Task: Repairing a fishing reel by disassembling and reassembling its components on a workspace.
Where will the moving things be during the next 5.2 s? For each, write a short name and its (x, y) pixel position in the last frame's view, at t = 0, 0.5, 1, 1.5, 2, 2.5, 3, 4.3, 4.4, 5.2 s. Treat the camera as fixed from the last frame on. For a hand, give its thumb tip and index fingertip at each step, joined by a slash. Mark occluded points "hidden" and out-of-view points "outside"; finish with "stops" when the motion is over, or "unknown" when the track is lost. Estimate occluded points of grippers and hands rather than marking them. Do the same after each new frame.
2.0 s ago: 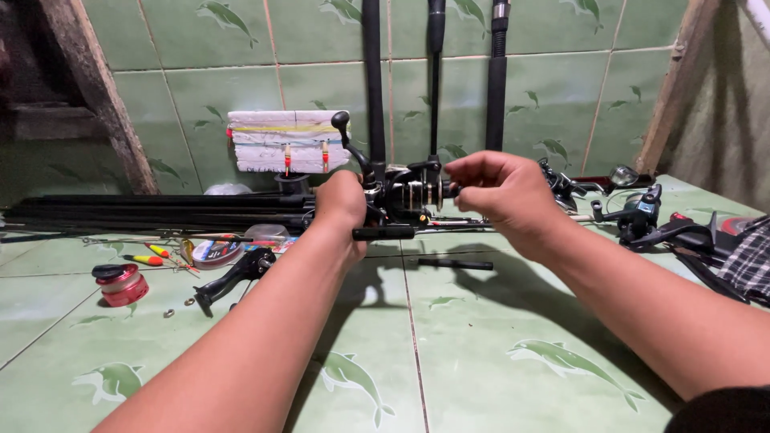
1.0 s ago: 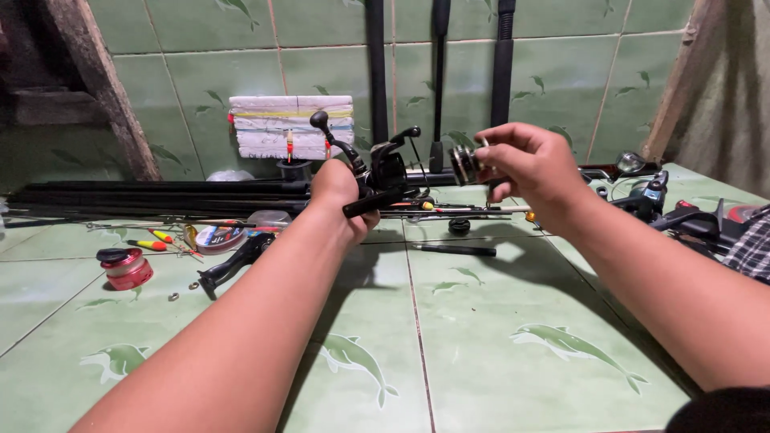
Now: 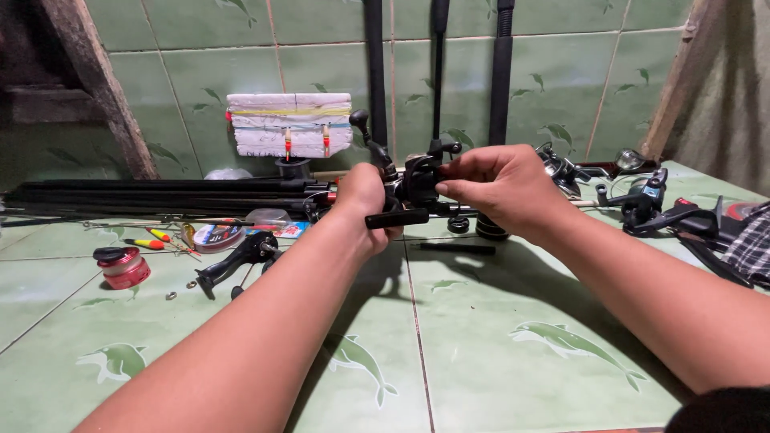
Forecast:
black spinning reel body with crank handle: (389, 189) (367, 183) (369, 184) (373, 183) (378, 184) (386, 182) (368, 172) (386, 188) (382, 181) (365, 167)
black reel rotor with bail wire: (420, 179) (391, 168) (394, 169) (398, 168) (405, 170) (451, 160) (444, 199) (434, 241) (434, 241) (461, 158)
left hand: (383, 177)/(395, 183) (357, 174)/(366, 176) (355, 177)/(359, 178) (354, 172)/(359, 174) (368, 174)/(377, 176) (377, 168)/(397, 173) (355, 163)/(373, 163) (361, 167)/(377, 169) (359, 167)/(375, 167) (345, 158)/(357, 155)
right hand: (446, 189)/(444, 172) (473, 189)/(463, 173) (473, 231)/(455, 218) (505, 195)/(492, 186) (458, 181)/(455, 150) (442, 210)/(453, 120) (456, 239)/(440, 151) (450, 180)/(441, 182) (442, 189)/(446, 168) (470, 143)/(455, 136)

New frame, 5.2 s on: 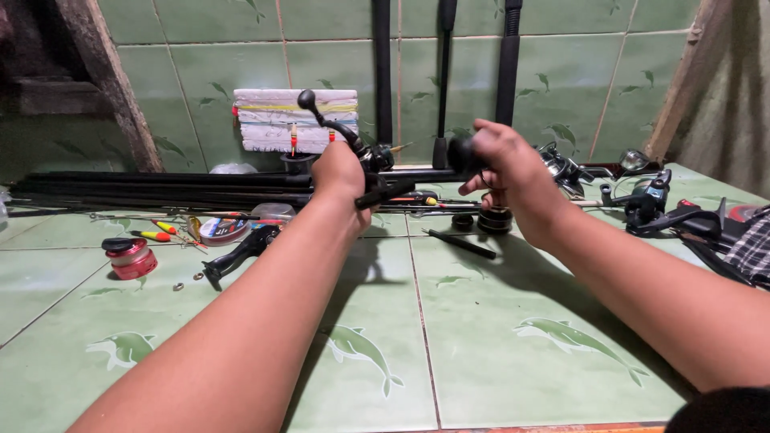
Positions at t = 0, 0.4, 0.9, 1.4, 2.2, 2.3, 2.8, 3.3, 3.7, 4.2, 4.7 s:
black spinning reel body with crank handle: (369, 164) (392, 169) (397, 171) (406, 181) (414, 185) (415, 188) (380, 174) (399, 180) (412, 186) (404, 182) (396, 182)
black reel rotor with bail wire: (467, 155) (481, 145) (463, 155) (447, 167) (444, 179) (443, 184) (405, 157) (440, 169) (449, 175) (441, 177) (436, 167)
left hand: (349, 154)/(361, 151) (371, 152)/(381, 153) (374, 156)/(385, 157) (385, 163)/(395, 167) (398, 156)/(413, 160) (402, 160)/(416, 164) (391, 159)/(403, 156) (388, 163)/(398, 169) (400, 149)/(413, 154) (390, 161)/(403, 156) (388, 160)/(402, 157)
right hand: (477, 140)/(461, 133) (514, 117)/(460, 156) (487, 132)/(451, 151) (427, 205)/(458, 116) (446, 158)/(447, 188) (456, 151)/(449, 202) (467, 132)/(457, 174) (446, 183)/(451, 156) (464, 167)/(462, 190) (447, 168)/(447, 154) (438, 201)/(452, 190)

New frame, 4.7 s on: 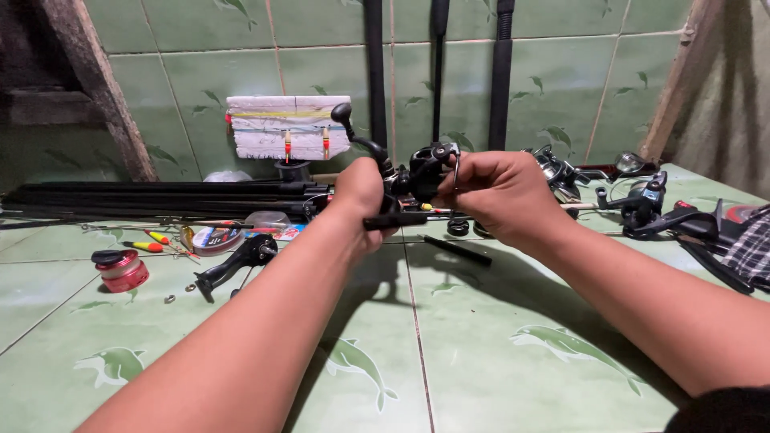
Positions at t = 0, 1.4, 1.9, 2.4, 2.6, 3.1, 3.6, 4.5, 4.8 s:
black spinning reel body with crank handle: (391, 186) (394, 180) (410, 179) (416, 174) (411, 168) (414, 168) (407, 168) (411, 175) (418, 178)
black reel rotor with bail wire: (430, 171) (432, 172) (447, 177) (459, 171) (458, 168) (454, 183) (447, 180) (441, 171) (442, 179)
left hand: (383, 164)/(397, 162) (388, 155)/(401, 153) (406, 144)/(418, 155) (427, 159)/(416, 157) (424, 175)/(417, 153) (424, 187)/(412, 142) (417, 192)/(414, 133) (416, 157)/(410, 155) (421, 146)/(423, 146)
right hand: (433, 204)/(446, 193) (437, 181)/(445, 168) (457, 163)/(455, 200) (469, 145)/(469, 174) (475, 141)/(474, 170) (462, 166)/(466, 188) (450, 180)/(456, 182) (430, 193)/(443, 149) (436, 180)/(452, 186)

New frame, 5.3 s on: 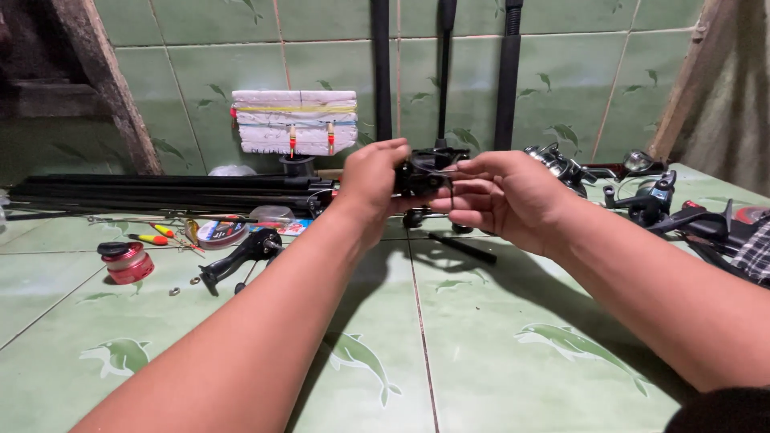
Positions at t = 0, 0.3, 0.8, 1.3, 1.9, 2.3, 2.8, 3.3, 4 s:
black spinning reel body with crank handle: (401, 180) (403, 180) (406, 177) (403, 170) (381, 200) (381, 216) (379, 215) (423, 232) (423, 232)
black reel rotor with bail wire: (427, 172) (433, 167) (433, 160) (430, 155) (397, 181) (396, 197) (394, 199) (428, 217) (428, 217)
left hand: (408, 142)/(403, 138) (392, 147)/(403, 138) (398, 146)/(397, 133) (393, 136)/(396, 124) (386, 162)/(398, 154) (391, 189)/(396, 195) (363, 178)/(365, 199) (352, 192)/(353, 200) (320, 254)/(318, 245)
right hand: (459, 165)/(446, 173) (444, 178)/(445, 167) (452, 164)/(474, 100) (451, 152)/(443, 188) (481, 145)/(461, 131) (453, 228)/(440, 214) (450, 224)/(438, 206) (406, 185)/(389, 175) (339, 238)/(353, 231)

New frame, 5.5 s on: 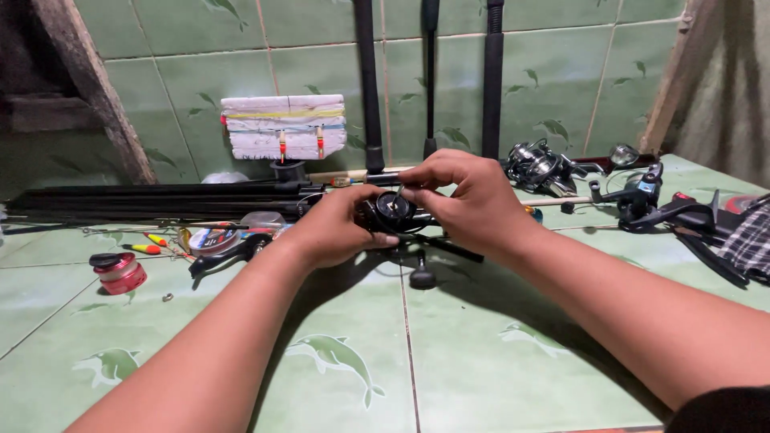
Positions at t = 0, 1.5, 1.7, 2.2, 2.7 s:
black spinning reel body with crank handle: (373, 218) (380, 229) (381, 232) (381, 208) (368, 203)
black reel rotor with bail wire: (395, 209) (399, 219) (398, 220) (404, 199) (401, 189)
small metal ring nut: (401, 192) (415, 205) (415, 206) hidden hidden
left hand: (394, 248)/(395, 201) (404, 262)/(408, 216) (405, 260)/(400, 213) (376, 218)/(386, 194) (363, 156)/(389, 182)
right hand: (413, 193)/(400, 177) (426, 206)/(423, 190) (425, 207)/(420, 192) (417, 198)/(418, 184) (414, 185)/(417, 170)

